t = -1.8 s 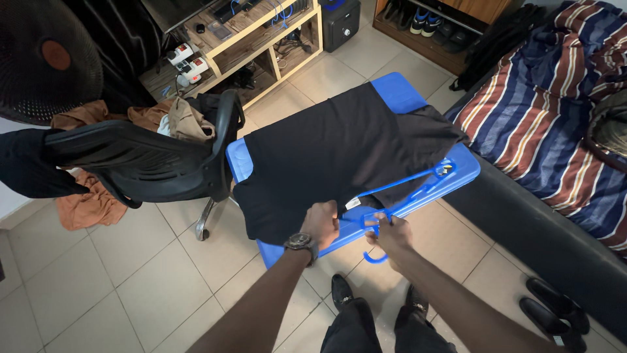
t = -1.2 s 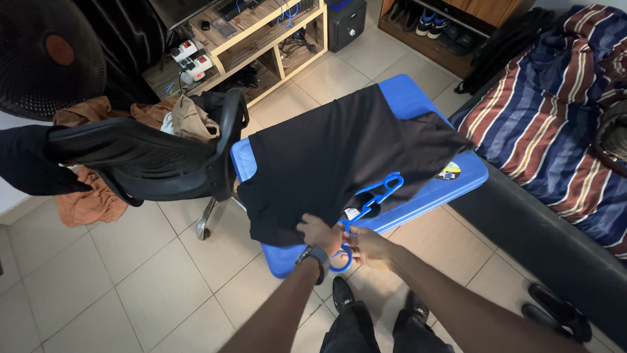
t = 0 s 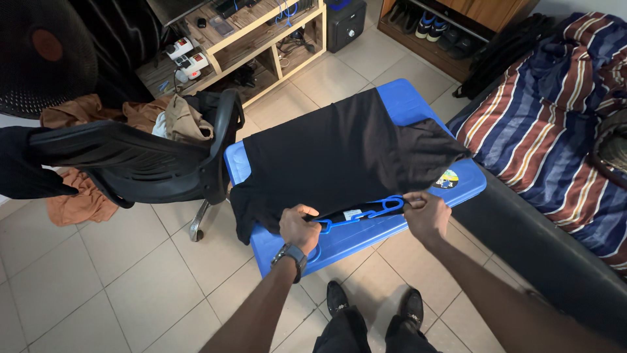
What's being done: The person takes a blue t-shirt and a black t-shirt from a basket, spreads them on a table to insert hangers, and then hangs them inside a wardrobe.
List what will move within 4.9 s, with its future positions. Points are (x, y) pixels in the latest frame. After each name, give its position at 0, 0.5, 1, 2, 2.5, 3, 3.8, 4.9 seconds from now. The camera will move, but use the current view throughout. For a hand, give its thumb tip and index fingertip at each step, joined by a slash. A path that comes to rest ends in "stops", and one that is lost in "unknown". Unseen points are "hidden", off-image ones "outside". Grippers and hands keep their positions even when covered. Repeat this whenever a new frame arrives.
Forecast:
black t-shirt: (328, 160) (330, 159) (332, 166) (510, 148) outside hidden hidden hidden
blue plastic hanger: (328, 223) (329, 220) (351, 231) (476, 207) outside hidden hidden hidden
left hand: (313, 224)/(314, 214) (316, 220)/(315, 212) (343, 235)/(323, 221) (459, 245)/(462, 220) outside unknown
right hand: (407, 205)/(406, 198) (408, 205)/(405, 196) (365, 262)/(358, 235) (485, 208)/(465, 194) outside unknown

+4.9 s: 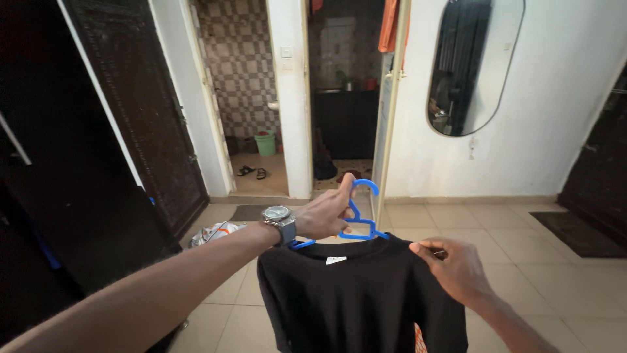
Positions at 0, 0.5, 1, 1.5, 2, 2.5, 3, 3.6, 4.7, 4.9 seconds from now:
black t-shirt: (358, 304) (348, 296) (340, 308) (292, 311) (219, 311) (120, 281) (97, 209) (113, 155) (118, 115) (116, 105)
blue plastic hanger: (358, 227) (354, 217) (343, 225) (297, 213) (154, 229) (12, 207) (21, 147) (59, 100) (84, 55) (88, 47)
glossy black wardrobe door: (78, 167) (78, 167) (78, 167) (78, 167) (78, 167) (78, 167) (78, 167) (52, 86) (134, 50) (134, 50)
left hand: (348, 224)/(351, 198) (341, 215)/(337, 186) (327, 220)/(331, 190) (288, 226)/(281, 195) (164, 231)/(156, 211) (1, 258)/(0, 236) outside (7, 102)/(10, 110) outside outside
right hand: (410, 247)/(418, 246) (411, 233)/(419, 229) (367, 232)/(366, 222) (246, 280)/(271, 252) (200, 265)/(190, 262) (95, 251)/(86, 239) (82, 186)/(74, 178) (101, 130)/(88, 126) (115, 87)/(116, 85) (115, 79)/(119, 80)

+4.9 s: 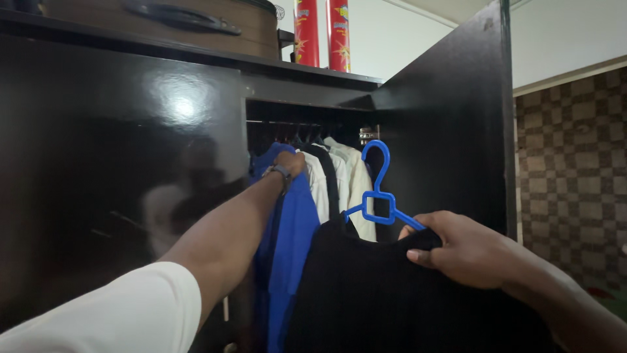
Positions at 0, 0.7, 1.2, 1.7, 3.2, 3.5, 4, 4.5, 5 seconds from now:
black t-shirt: (392, 304) (386, 289) (319, 232) (302, 221) (288, 235) (248, 238) (248, 238) (248, 238) hidden
blue plastic hanger: (378, 206) (355, 205) (291, 157) (281, 141) (264, 147) (231, 148) (231, 148) hidden hidden
glossy black wardrobe door: (446, 181) (446, 181) (446, 181) (446, 181) (446, 181) (446, 181) (448, 235) (363, 260) (348, 266)
royal blue shirt: (289, 224) (301, 222) (296, 180) (296, 180) (296, 180) (296, 180) (296, 180) (296, 180) hidden
left hand: (301, 156)/(290, 158) (325, 152)/(317, 161) (276, 123)/(279, 133) (225, 149)/(226, 138) (246, 210)/(251, 195) (309, 231)/(316, 215) (379, 291)/(391, 269) (252, 309)/(262, 272) (190, 322)/(198, 291)
right hand: (405, 256)/(412, 255) (377, 241)/(384, 228) (311, 174)/(314, 164) (295, 152)/(299, 146) (284, 173)/(288, 148) (337, 166)/(339, 143) (475, 241)/(500, 242) (289, 291)/(321, 259) (238, 285)/(263, 241)

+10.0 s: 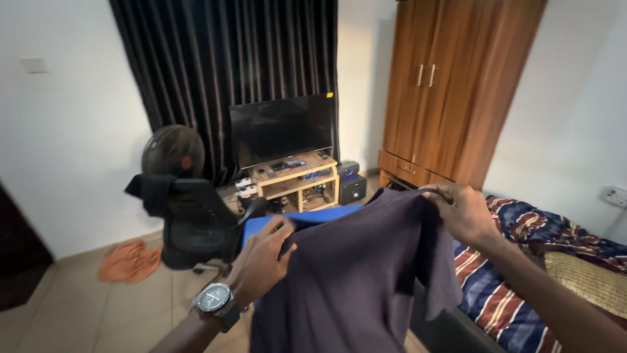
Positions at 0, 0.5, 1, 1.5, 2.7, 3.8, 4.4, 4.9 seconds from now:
navy blue t-shirt: (353, 279) (312, 221) (308, 196) (320, 146) (318, 236) (314, 240) (312, 234) (309, 237)
left hand: (294, 251)/(291, 237) (257, 203)/(251, 181) (235, 156)/(235, 153) (249, 94)/(253, 92) (260, 266)/(270, 260) (242, 254)/(234, 256) (237, 236)/(235, 242) (225, 247)/(223, 249)
right hand: (427, 195)/(425, 190) (367, 152)/(374, 154) (366, 145)/(365, 140) (380, 99)/(372, 92) (376, 244)/(370, 244) (396, 244)/(400, 241) (304, 260)/(301, 253) (306, 261)/(305, 259)

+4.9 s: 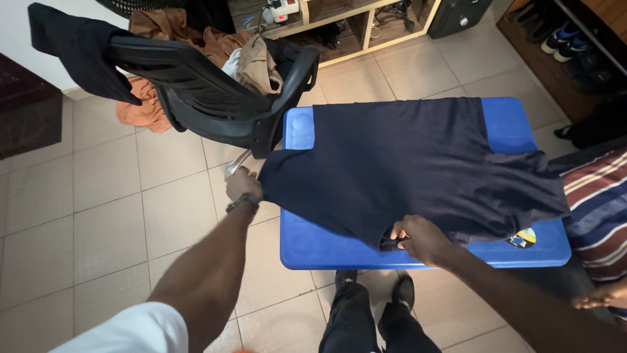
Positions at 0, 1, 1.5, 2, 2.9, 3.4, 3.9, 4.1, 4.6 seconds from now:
left hand: (254, 172)/(250, 171) (386, 230)/(378, 225) (327, 139)/(310, 135) (334, 142)/(314, 139) (406, 168)/(399, 144) (363, 139)/(349, 118) (355, 145)/(337, 125) (397, 174)/(388, 149) (365, 189)/(351, 165)
right hand: (399, 246)/(396, 238) (445, 233)/(453, 230) (495, 129)/(499, 130) (498, 126)/(514, 122) (430, 169)/(439, 141) (457, 118)/(477, 96) (467, 123)/(489, 105) (422, 174)/(432, 148) (458, 182)/(476, 157)

